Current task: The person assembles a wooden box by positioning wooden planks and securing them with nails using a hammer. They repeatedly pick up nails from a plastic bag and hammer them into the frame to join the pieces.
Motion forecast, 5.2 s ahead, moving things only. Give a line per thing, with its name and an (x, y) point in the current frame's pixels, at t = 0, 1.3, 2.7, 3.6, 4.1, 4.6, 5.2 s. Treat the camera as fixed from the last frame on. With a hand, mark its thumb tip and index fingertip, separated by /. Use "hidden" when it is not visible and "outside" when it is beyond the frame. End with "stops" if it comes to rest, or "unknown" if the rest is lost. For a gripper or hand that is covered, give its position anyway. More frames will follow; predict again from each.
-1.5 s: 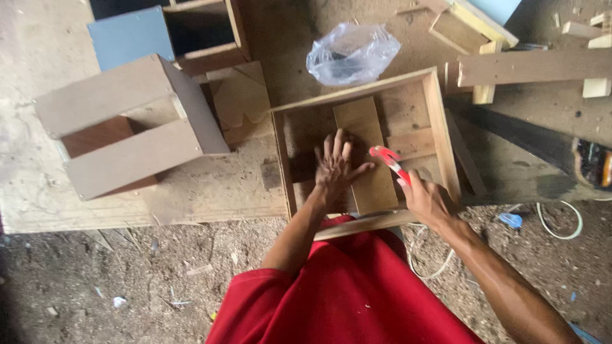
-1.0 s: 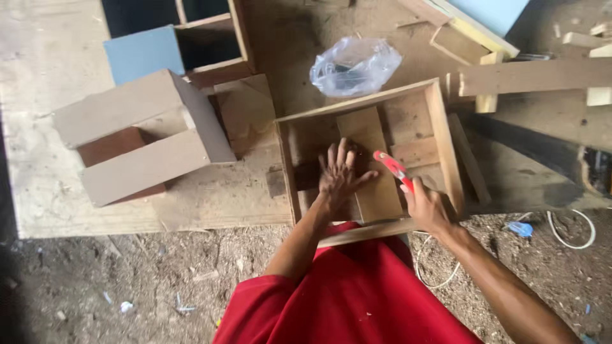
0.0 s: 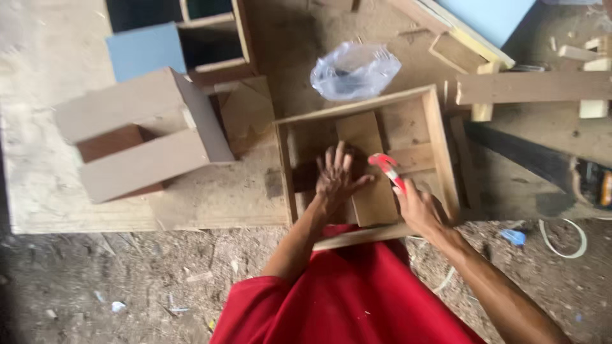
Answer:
red claw hammer: (395, 178) (398, 190) (368, 172) (422, 183) (400, 186) (398, 186) (407, 180)
wooden box frame with center plank: (366, 168) (363, 168) (363, 168) (369, 152) (359, 177) (358, 184) (354, 179)
left hand: (373, 178)/(350, 147) (358, 169)/(336, 132) (330, 164)/(327, 149) (278, 161)/(280, 142) (271, 172)/(269, 156) (334, 108)/(339, 94) (331, 87)/(330, 89)
right hand: (399, 184)/(404, 180) (397, 198)/(405, 203) (345, 182)/(353, 181) (411, 203)/(418, 203) (399, 206)/(405, 204) (396, 207)/(400, 206) (402, 197)/(408, 198)

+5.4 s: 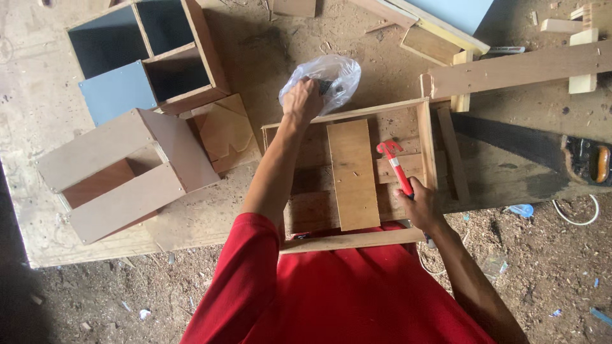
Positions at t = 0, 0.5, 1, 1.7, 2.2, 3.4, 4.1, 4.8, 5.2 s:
red claw hammer: (400, 173) (403, 175) (398, 184) (391, 184) (392, 185) (387, 181) (374, 177) (368, 183) (379, 171)
left hand: (316, 93)/(315, 90) (323, 85)/(317, 73) (340, 173)/(347, 164) (341, 173)/(347, 167) (345, 170)/(344, 164) (345, 167)/(344, 161) (342, 165)/(336, 150) (339, 163)/(335, 143) (336, 167)/(330, 141)
right hand: (396, 191)/(404, 192) (395, 193)/(402, 194) (388, 201)/(394, 202) (383, 202)/(389, 202) (385, 202)/(391, 202) (386, 201)/(392, 199) (379, 189)/(388, 193) (376, 190)/(381, 192) (383, 184)/(383, 185)

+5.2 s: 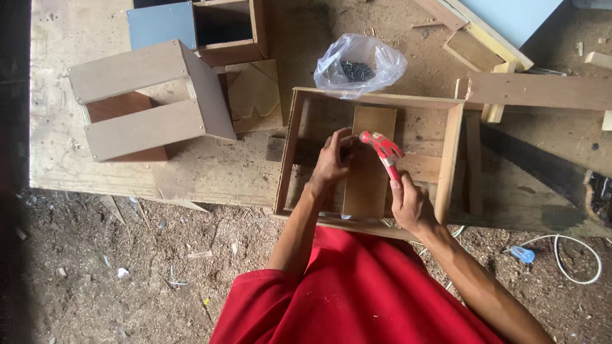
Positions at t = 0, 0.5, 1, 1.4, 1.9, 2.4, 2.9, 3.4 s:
left hand: (350, 157)/(350, 129) (359, 157)/(359, 149) (358, 154)/(356, 149) (356, 149)/(351, 140) (359, 155)/(349, 136) stops
right hand: (393, 182)/(392, 184) (403, 182)/(397, 197) (397, 185)/(393, 199) (398, 183)/(392, 198) (390, 183)/(391, 190) (387, 184)/(389, 191) (384, 182)/(387, 190) (382, 185)/(381, 185)

